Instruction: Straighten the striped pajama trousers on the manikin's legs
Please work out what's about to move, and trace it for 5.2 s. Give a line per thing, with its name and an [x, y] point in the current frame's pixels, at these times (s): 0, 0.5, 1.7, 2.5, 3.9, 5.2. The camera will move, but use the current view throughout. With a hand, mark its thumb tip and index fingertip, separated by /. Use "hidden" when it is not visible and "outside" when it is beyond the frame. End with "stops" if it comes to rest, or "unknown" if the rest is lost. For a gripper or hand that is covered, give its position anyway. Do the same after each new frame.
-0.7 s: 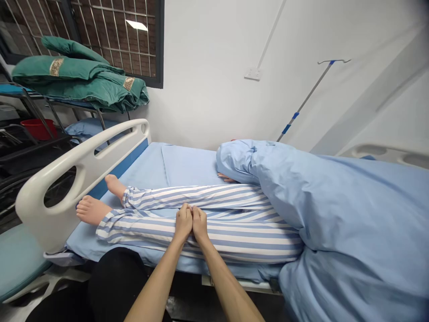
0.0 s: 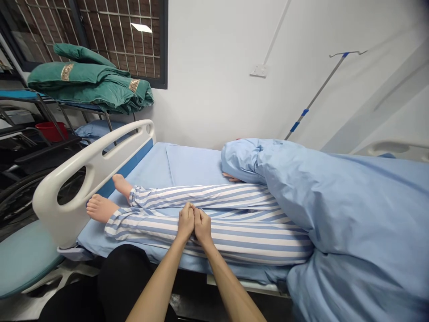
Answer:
left hand: [191, 208]/[195, 212] [195, 209]/[197, 214] [206, 213]/[210, 218] [215, 217]/[219, 220] [225, 214]/[228, 223] [257, 208]/[257, 220]
right hand: [196, 209]/[192, 218] [199, 208]/[195, 216] [215, 209]/[215, 220] [223, 212]/[222, 223] [236, 212]/[238, 225] [260, 212]/[254, 220]

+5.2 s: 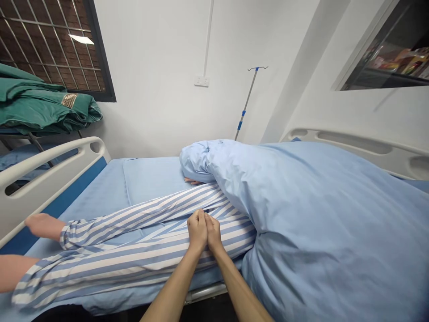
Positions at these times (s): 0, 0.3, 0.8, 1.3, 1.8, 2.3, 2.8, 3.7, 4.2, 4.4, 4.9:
blue and white striped pajama trousers: [164, 233] [165, 234] [173, 239] [173, 239] [175, 235] [170, 237] [157, 245] [127, 249] [132, 246] [130, 248] [134, 248]
left hand: [200, 212]/[203, 224] [201, 220]/[205, 229] [208, 214]/[212, 225] [211, 220]/[214, 229] [221, 218]/[223, 224] [201, 223]/[205, 229] [92, 236]/[103, 233] [66, 251]/[75, 242] [64, 247]/[72, 248] [56, 244]/[69, 246] [69, 246]/[80, 247]
right hand: [206, 215]/[202, 224] [205, 215]/[205, 226] [213, 218]/[212, 229] [219, 215]/[219, 226] [226, 215]/[226, 227] [236, 215]/[234, 225] [231, 216]/[231, 224] [54, 241]/[63, 254] [57, 253]/[60, 265] [59, 250]/[58, 261] [66, 245]/[64, 262]

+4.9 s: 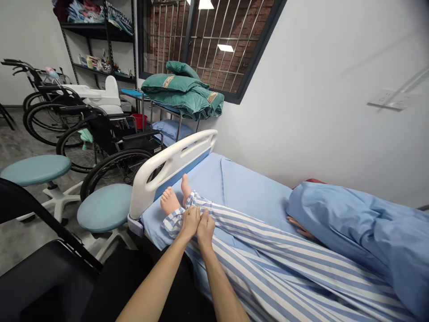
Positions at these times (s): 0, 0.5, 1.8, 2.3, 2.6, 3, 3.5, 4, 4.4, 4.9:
blue and white striped pajama trousers: [259, 263] [258, 261] [268, 267] [267, 265] [266, 266] [269, 266] [270, 268] [276, 262] [272, 258] [275, 272]
left hand: [199, 208]/[200, 213] [199, 208]/[200, 213] [210, 213]/[209, 224] [213, 216]/[215, 226] [214, 219]/[215, 227] [222, 213]/[220, 226] [226, 222]/[227, 232] [232, 220]/[230, 232] [234, 226]/[235, 238] [235, 226]/[234, 238]
right hand: [206, 210]/[199, 220] [205, 212]/[197, 219] [215, 216]/[209, 226] [218, 217]/[212, 225] [222, 219]/[218, 230] [227, 223]/[219, 231] [231, 224]/[225, 234] [236, 227]/[227, 234] [240, 228]/[233, 237] [249, 232]/[247, 245]

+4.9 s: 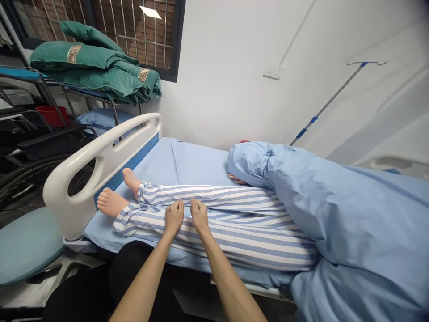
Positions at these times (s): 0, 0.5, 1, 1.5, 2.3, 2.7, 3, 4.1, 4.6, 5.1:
blue and white striped pajama trousers: [213, 222] [214, 221] [210, 218] [208, 217] [218, 218] [218, 217] [218, 218] [225, 220] stops
left hand: [181, 201]/[184, 211] [195, 202]/[197, 211] [196, 205]/[198, 213] [201, 205]/[202, 214] [209, 206]/[210, 215] [212, 208]/[213, 218] [216, 211]/[214, 221] [243, 214]/[241, 224] [247, 219]/[245, 230] [257, 217]/[256, 228]
right hand: [191, 201]/[192, 212] [199, 202]/[196, 211] [201, 201]/[201, 211] [205, 202]/[202, 211] [212, 206]/[208, 214] [216, 205]/[214, 215] [223, 210]/[222, 220] [249, 216]/[246, 226] [255, 217]/[255, 229] [264, 217]/[261, 228]

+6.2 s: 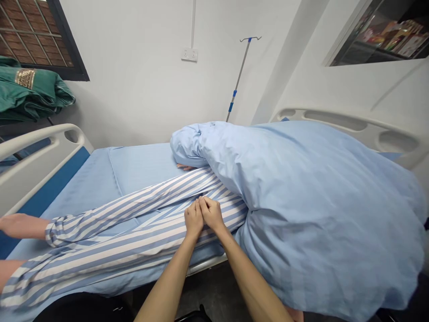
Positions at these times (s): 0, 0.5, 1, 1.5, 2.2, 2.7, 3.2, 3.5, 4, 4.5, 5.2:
blue and white striped pajama trousers: [157, 223] [157, 222] [158, 222] [163, 219] [143, 224] [128, 233] [132, 232] stops
left hand: [198, 200]/[203, 208] [206, 196]/[211, 204] [207, 199]/[211, 206] [161, 202]/[162, 216] [67, 242]/[73, 245] [61, 245]/[69, 244] [50, 240]/[60, 244] [54, 235]/[62, 243] [61, 237]/[73, 239] [59, 233]/[64, 242] [75, 235]/[83, 242]
right hand: [201, 198]/[204, 209] [211, 195]/[212, 206] [216, 194]/[220, 205] [217, 195]/[221, 206] [207, 198]/[211, 208] [39, 242]/[46, 256] [52, 239]/[53, 250] [64, 229]/[59, 244] [55, 236]/[55, 250] [66, 235]/[62, 250] [73, 234]/[74, 246]

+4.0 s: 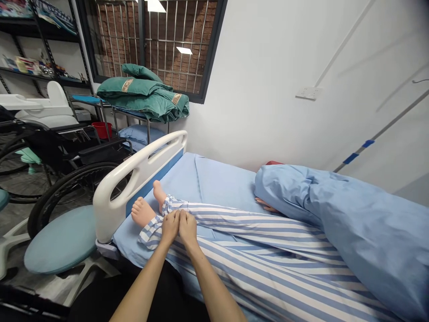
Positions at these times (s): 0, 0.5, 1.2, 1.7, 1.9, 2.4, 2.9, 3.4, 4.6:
blue and white striped pajama trousers: [232, 247] [234, 249] [235, 248] [237, 249] [236, 248] [238, 248] [238, 250] [240, 251] [251, 254]
left hand: [180, 212]/[182, 218] [180, 208]/[181, 218] [188, 216]/[188, 225] [195, 215]/[196, 225] [194, 218]/[195, 228] [200, 222]/[200, 231] [207, 224]/[209, 234] [211, 228]/[211, 236] [235, 230]/[234, 242]
right hand: [183, 211]/[177, 220] [188, 214]/[180, 222] [193, 217]/[189, 226] [200, 216]/[196, 227] [200, 216]/[196, 226] [205, 222]/[202, 233] [213, 221]/[209, 232] [218, 227]/[215, 238] [238, 234]/[232, 241]

